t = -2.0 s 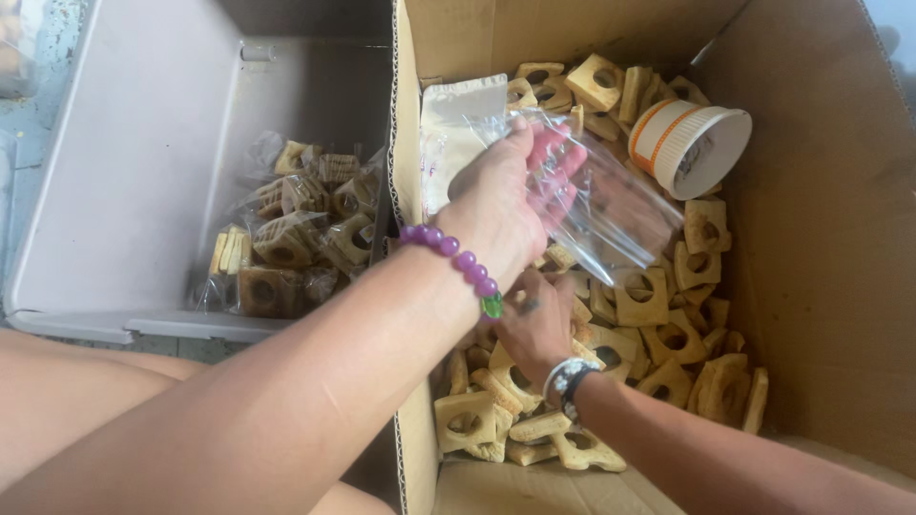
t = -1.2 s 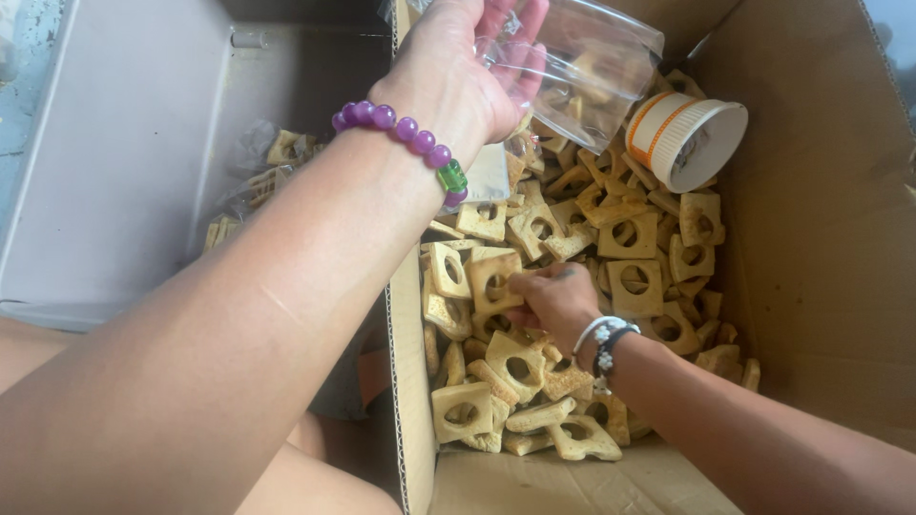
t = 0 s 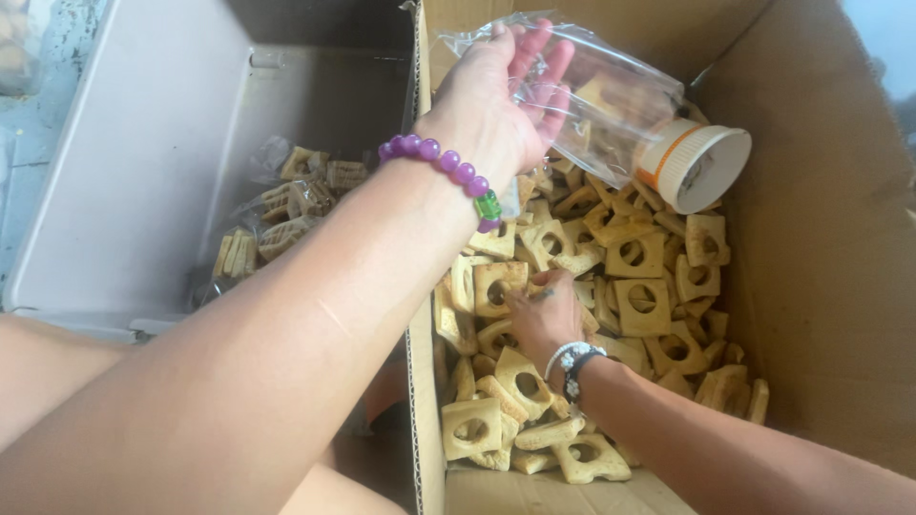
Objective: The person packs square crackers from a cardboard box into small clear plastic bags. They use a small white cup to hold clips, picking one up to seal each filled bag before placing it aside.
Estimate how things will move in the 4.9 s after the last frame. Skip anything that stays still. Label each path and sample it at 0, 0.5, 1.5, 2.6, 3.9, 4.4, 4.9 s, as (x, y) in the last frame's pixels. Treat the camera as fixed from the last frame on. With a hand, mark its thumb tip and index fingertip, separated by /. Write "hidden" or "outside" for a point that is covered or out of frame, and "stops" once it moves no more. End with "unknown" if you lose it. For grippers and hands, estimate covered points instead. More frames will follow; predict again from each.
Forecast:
clear plastic bag: (584, 94) (561, 76) (597, 74) (629, 3) (645, 74) (650, 85) (645, 89)
first stack of square crackers: (541, 290) (714, 225) (735, 148) (733, 147) (726, 166) (721, 163) (719, 149)
left hand: (503, 26)/(515, 22) (492, 24)/(501, 26) (507, 29)/(548, 52) (682, 58)/(653, 11) (717, 111)/(702, 97) (740, 122)/(719, 114) (728, 75)/(699, 104)
right hand: (512, 297)/(541, 286) (769, 250)/(757, 219) (785, 168)/(803, 120) (819, 137)/(775, 139) (763, 194)/(744, 211) (745, 193)/(729, 211) (757, 176)/(740, 196)

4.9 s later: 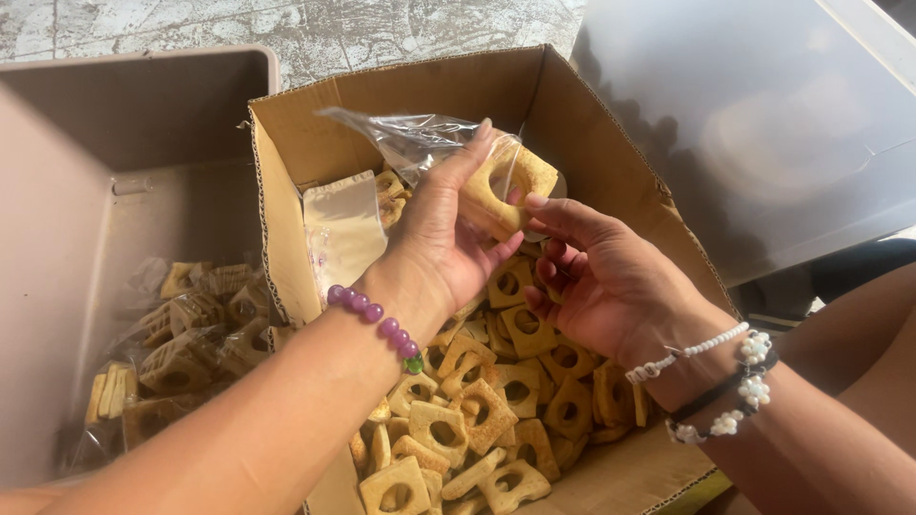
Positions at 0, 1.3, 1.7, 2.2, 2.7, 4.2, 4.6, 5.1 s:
clear plastic bag: (437, 147) (497, 188) (506, 182) (519, 167) (525, 174) (513, 159) (514, 173) (514, 181)
first stack of square crackers: (507, 183) (466, 180) (471, 170) (496, 164) (496, 167) (496, 160) (496, 164) (485, 179)
left hand: (485, 129)/(491, 148) (480, 109)/(499, 156) (483, 103)/(509, 137) (472, 89)/(508, 125) (485, 116)/(499, 124) (481, 100)/(488, 136) (483, 108)/(485, 142) (466, 115)/(482, 144)
right hand: (535, 200)/(535, 217) (506, 234)/(513, 192) (516, 231)/(517, 182) (514, 207)/(515, 177) (543, 195)/(543, 161) (506, 218)/(494, 191) (490, 220)/(486, 216) (528, 189)/(535, 167)

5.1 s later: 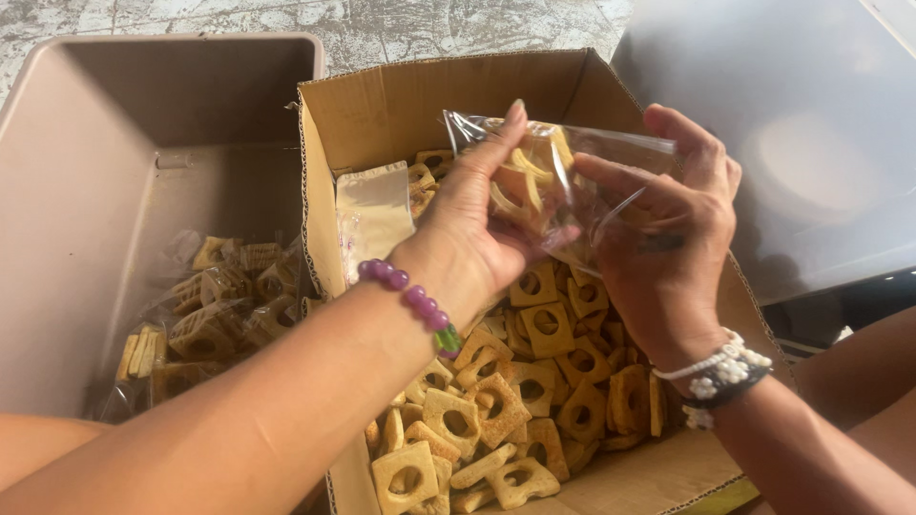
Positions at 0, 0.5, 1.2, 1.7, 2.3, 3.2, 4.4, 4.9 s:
clear plastic bag: (558, 179) (547, 188) (479, 181) (470, 158) (448, 124) (458, 135) (483, 182) (475, 236)
first stack of square crackers: (530, 175) (536, 180) (452, 176) (439, 156) (417, 130) (432, 139) (466, 181) (458, 231)
second stack of square crackers: hidden hidden hidden (577, 306) (562, 318) (588, 289) (578, 405) hidden
left hand: (517, 110)/(526, 141) (531, 129)/(534, 154) (446, 128)/(430, 170) (421, 105)/(419, 150) (394, 82)/(393, 124) (406, 91)/(417, 132) (459, 135)/(449, 166) (448, 192)/(440, 214)
right hand: (573, 187)/(583, 165) (568, 199)/(578, 184) (575, 291)/(574, 288) (571, 314)/(578, 319) (572, 328)/(578, 299) (592, 280)/(587, 265) (601, 406)/(546, 399) (548, 440)/(534, 432)

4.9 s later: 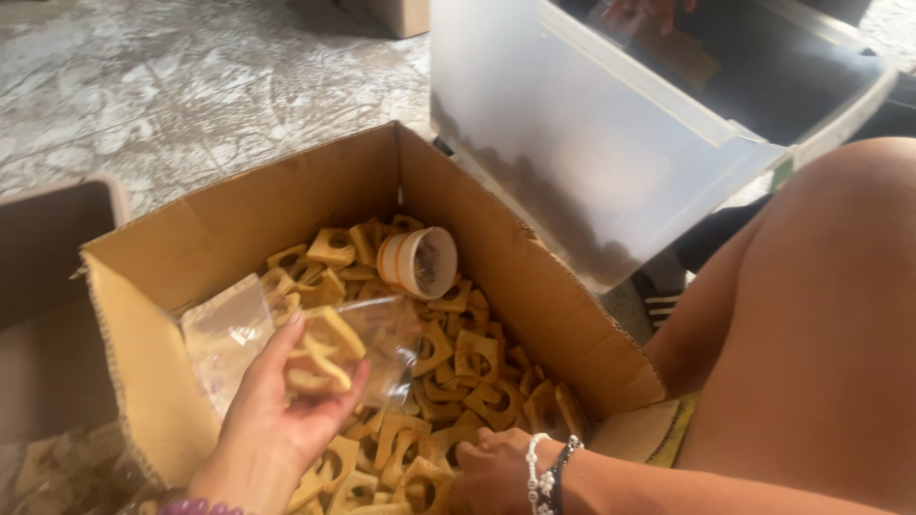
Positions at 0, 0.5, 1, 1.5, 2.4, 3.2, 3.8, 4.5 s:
clear plastic bag: (343, 351) (341, 377) (342, 386) (346, 377) (325, 340) (272, 278) (269, 269) (271, 280)
first stack of square crackers: (323, 352) (326, 377) (328, 386) (332, 378) (304, 342) (254, 295) (254, 290) (267, 306)
second stack of square crackers: hidden hidden hidden hidden outside (485, 300) (396, 205) (309, 281)
left hand: (296, 321)/(301, 338) (304, 342)/(312, 354) (305, 353)/(314, 362) (311, 345)/(314, 362) (271, 309)/(285, 323) (203, 270)/(244, 284) (196, 264)/(238, 273) (220, 262)/(253, 279)
right hand: outside (461, 509)/(459, 496) (461, 495)/(451, 469) (485, 505)/(466, 474) (528, 512)/(484, 479) (512, 309)/(493, 269) (421, 221)/(432, 172) (339, 287)/(338, 238)

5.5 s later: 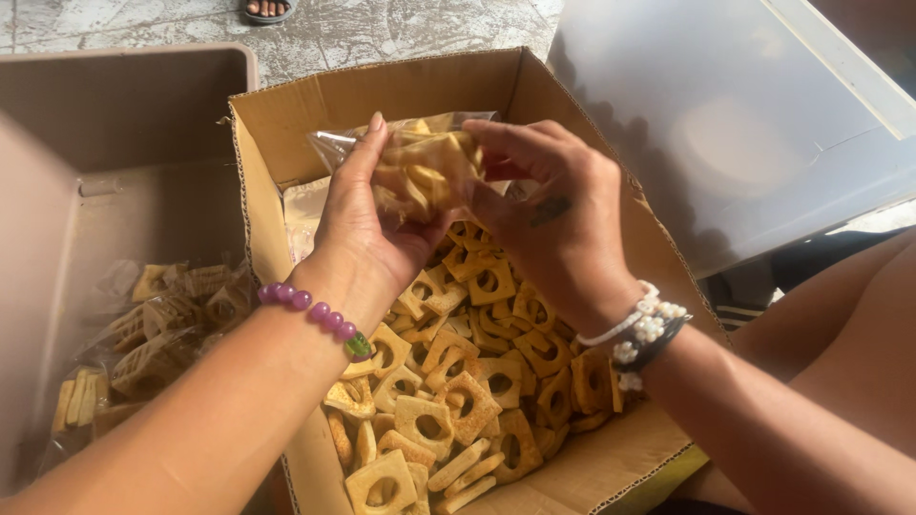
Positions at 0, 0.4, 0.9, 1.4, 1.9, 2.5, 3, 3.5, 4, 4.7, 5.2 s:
clear plastic bag: (415, 164) (423, 170) (439, 208) (428, 222) (423, 230) (410, 223) (400, 217) (412, 227) (416, 225) (400, 219) (394, 221)
first stack of square crackers: (401, 179) (414, 187) (431, 224) (412, 230) (406, 239) (397, 239) (389, 228) (398, 238) (401, 238) (380, 230) (376, 231)
second stack of square crackers: (437, 160) (444, 166) (454, 200) (433, 209) (430, 215) (415, 212) (403, 204) (413, 216) (418, 213) (393, 206) (389, 209)
white cup with orange stripes: (501, 195) (501, 195) (501, 195) (501, 195) (501, 195) (501, 195) (513, 191) (555, 205) (553, 229) (534, 214) (467, 209)
left hand: (378, 114)/(396, 141) (380, 114)/(410, 155) (430, 157)/(444, 177) (390, 166)/(423, 228) (403, 179)/(443, 212) (384, 157)/(420, 193) (361, 165)/(394, 189) (377, 176)/(395, 197) (377, 168)/(395, 197) (346, 161)/(370, 189) (339, 167)/(364, 190)
right hand: (466, 181)/(464, 123) (468, 193)/(476, 173) (480, 238)/(478, 223) (437, 295)/(431, 262) (438, 281)/(444, 269) (426, 293)/(432, 281) (481, 222)/(471, 221) (576, 253)/(583, 254) (570, 272)/(583, 264) (528, 274)/(541, 262) (499, 261)/(490, 252)

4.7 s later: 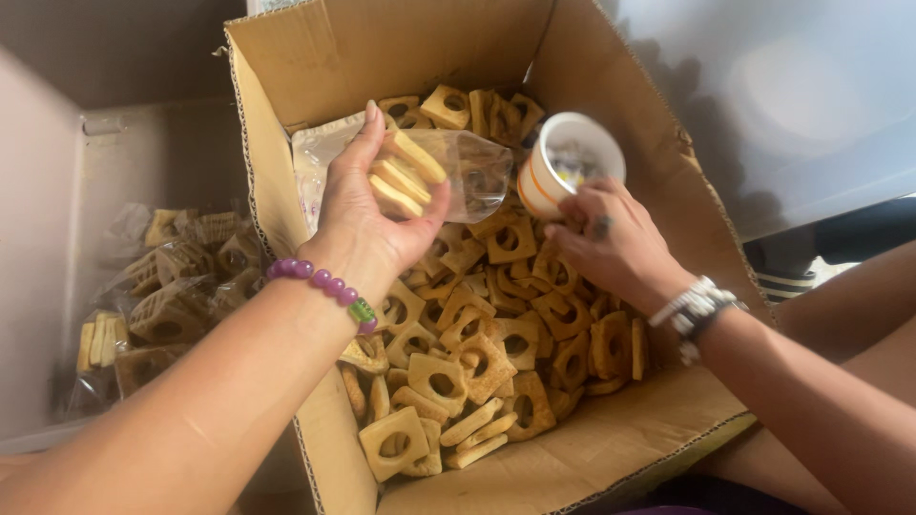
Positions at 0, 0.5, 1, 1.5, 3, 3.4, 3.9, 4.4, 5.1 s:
clear plastic bag: (422, 172) (415, 174) (438, 188) (430, 163) hidden hidden hidden hidden hidden
first stack of square crackers: (401, 183) (396, 184) (415, 195) (415, 184) hidden hidden hidden hidden hidden
second stack of square crackers: (415, 157) (410, 160) (428, 171) (424, 160) hidden hidden hidden hidden hidden
white cup with orange stripes: (571, 166) (509, 156) stops
left hand: (365, 106)/(391, 138) (358, 112)/(384, 139) (380, 124)/(411, 155) (363, 132)/(411, 159) (342, 12)/(328, 40) (471, 205)/(471, 212) (426, 214)/(437, 207) (521, 263)/(532, 275) (532, 261)/(491, 273)
right hand: (554, 235)/(568, 223) (523, 221)/(514, 210) (484, 156)/(477, 140) (574, 74)/(573, 82) (443, 196)/(451, 197) (437, 202)/(444, 205) (470, 252)/(453, 236) (543, 298)/(542, 256) (546, 288)/(567, 215)

